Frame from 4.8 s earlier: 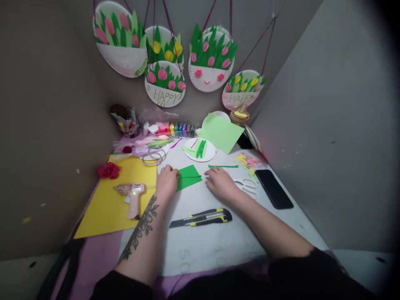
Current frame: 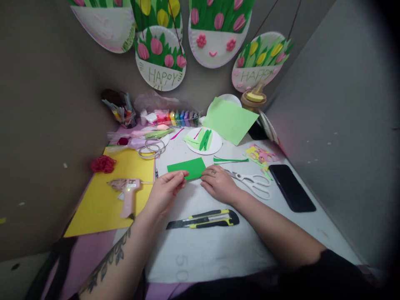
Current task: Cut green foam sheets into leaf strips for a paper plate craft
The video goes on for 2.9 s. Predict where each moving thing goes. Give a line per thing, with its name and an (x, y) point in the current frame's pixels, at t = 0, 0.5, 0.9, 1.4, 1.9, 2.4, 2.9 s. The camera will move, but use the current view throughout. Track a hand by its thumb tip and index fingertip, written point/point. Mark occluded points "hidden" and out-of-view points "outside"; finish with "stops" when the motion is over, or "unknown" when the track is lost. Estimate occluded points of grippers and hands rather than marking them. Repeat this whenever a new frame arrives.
thin green foam strip: (193, 178) (198, 176) (200, 176) (201, 177) (220, 166) (223, 161) hidden
left hand: (186, 173)/(187, 173) (194, 183)/(198, 171) (195, 184)/(199, 172) (197, 187)/(205, 175) (176, 169)/(177, 162) (189, 185)/(190, 178) (186, 182)/(188, 182)
right hand: (202, 181)/(200, 181) (212, 186)/(203, 183) (212, 186)/(203, 182) (213, 183)/(203, 181) (220, 170)/(227, 164) (226, 162)/(230, 158) (204, 180)/(201, 182)

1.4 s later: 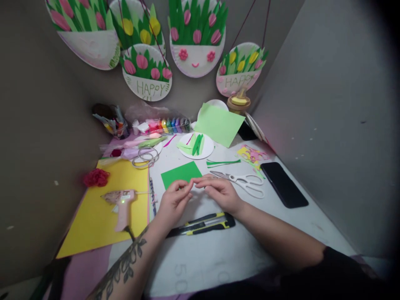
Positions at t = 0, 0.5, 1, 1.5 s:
thin green foam strip: (193, 183) (212, 171) (215, 165) hidden
left hand: (190, 193)/(197, 181) (169, 177)/(170, 171) (183, 191)/(184, 185) (181, 189)/(183, 188)
right hand: (205, 188)/(195, 187) (212, 174)/(218, 168) (218, 166)/(221, 161) (198, 186)/(195, 188)

